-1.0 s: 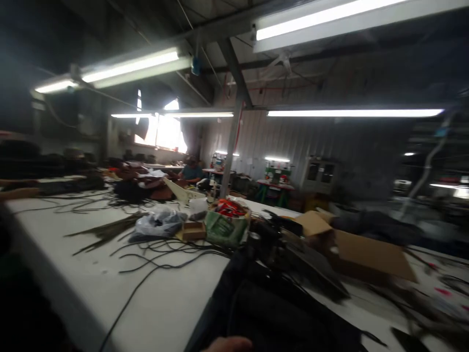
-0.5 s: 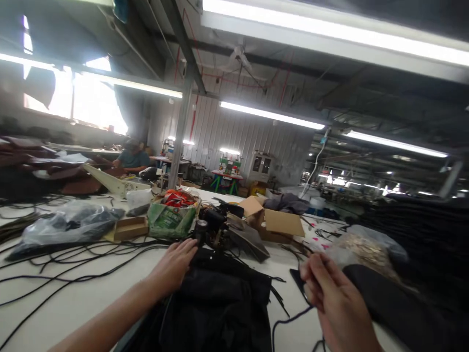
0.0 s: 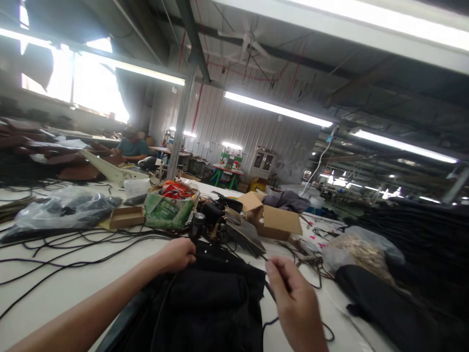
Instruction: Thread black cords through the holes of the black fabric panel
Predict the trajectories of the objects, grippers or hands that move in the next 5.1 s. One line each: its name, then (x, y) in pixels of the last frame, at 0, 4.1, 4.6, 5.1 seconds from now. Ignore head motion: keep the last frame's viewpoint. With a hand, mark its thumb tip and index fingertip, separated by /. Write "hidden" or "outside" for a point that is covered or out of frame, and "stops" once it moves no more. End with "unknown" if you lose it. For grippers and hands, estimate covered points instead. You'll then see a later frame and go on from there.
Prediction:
black fabric panel with eyelet holes: (205, 303) (209, 306) (198, 320) (196, 324)
black cord: (270, 321) (288, 271) (231, 328) (232, 325)
left hand: (196, 261)/(188, 263) (224, 249)/(213, 263) (221, 273)/(213, 277) (222, 273)/(215, 276)
right hand: (268, 264)/(267, 268) (292, 280)/(283, 280) (243, 298)/(240, 308) (240, 298)/(237, 306)

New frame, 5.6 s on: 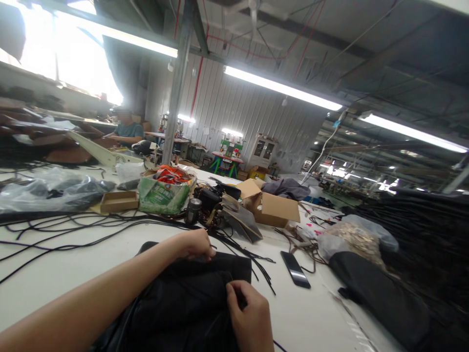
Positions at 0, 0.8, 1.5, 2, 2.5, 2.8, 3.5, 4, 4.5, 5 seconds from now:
black cord: (221, 303) (243, 290) (191, 185) (220, 192) (219, 210) (214, 213) (225, 173) (266, 139) (259, 156) (226, 172)
left hand: (218, 256)/(209, 259) (215, 203)/(212, 211) (209, 139)/(204, 152) (246, 146)/(236, 165) (253, 169)/(237, 180) (248, 172)/(231, 182) (236, 152)/(233, 167) (278, 117)/(286, 143) unknown
right hand: (230, 285)/(226, 293) (263, 309)/(262, 284) unknown

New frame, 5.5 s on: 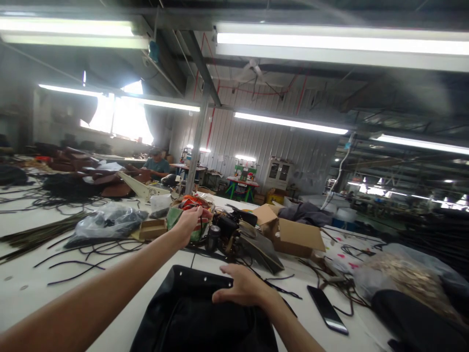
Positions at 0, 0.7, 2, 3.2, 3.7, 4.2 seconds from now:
black fabric panel with eyelet holes: (202, 315) outside outside outside stops
black cord: (196, 244) (197, 291) (197, 284) (208, 277) (221, 287) (230, 293)
left hand: (206, 205)/(209, 215) (181, 251)/(191, 262) (106, 348)/(125, 341) (202, 316)/(210, 296) (94, 322)/(109, 320) outside
right hand: (220, 298)/(223, 274) outside (198, 264)/(205, 269) (224, 212)/(236, 204) unknown

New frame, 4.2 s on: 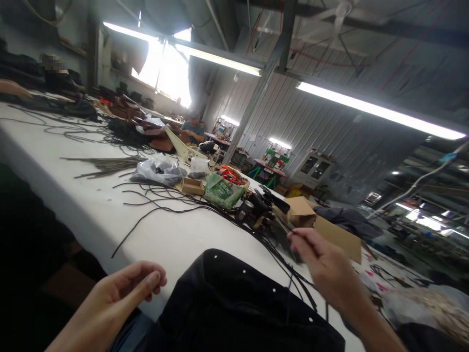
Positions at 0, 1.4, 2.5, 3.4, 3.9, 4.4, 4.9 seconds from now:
black fabric panel with eyelet holes: (238, 313) (201, 309) (198, 300) (218, 307) (227, 301) (233, 300) (274, 317)
black cord: (297, 269) hidden hidden (140, 239) (141, 244) (144, 250) (213, 271)
left hand: (161, 274)/(162, 281) (188, 277)/(196, 272) (191, 275)/(196, 270) (110, 176)/(107, 179) unknown
right hand: (295, 237)/(290, 239) (211, 276)/(206, 288) (200, 271)/(200, 287) (224, 283)/(217, 260) (220, 261)/(213, 254) (231, 264)/(225, 264) (228, 289)/(223, 296)

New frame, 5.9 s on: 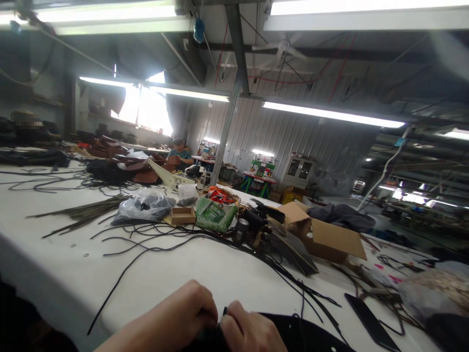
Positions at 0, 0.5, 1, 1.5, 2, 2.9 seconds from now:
black fabric panel with eyelet holes: (289, 337) (280, 347) (225, 346) (250, 346) (259, 351) outside
black cord: (184, 330) (155, 342) (170, 348) (308, 303) (311, 309) (317, 313)
left hand: (212, 331)/(221, 338) (211, 324)/(223, 329) (222, 267)/(217, 289) (208, 295)/(189, 327) (199, 314)/(198, 323) (212, 324)/(209, 320)
right hand: (232, 319)/(226, 336) (222, 339)/(229, 344) outside (339, 284)/(330, 269) (329, 288)/(342, 299) (337, 312)/(325, 299)

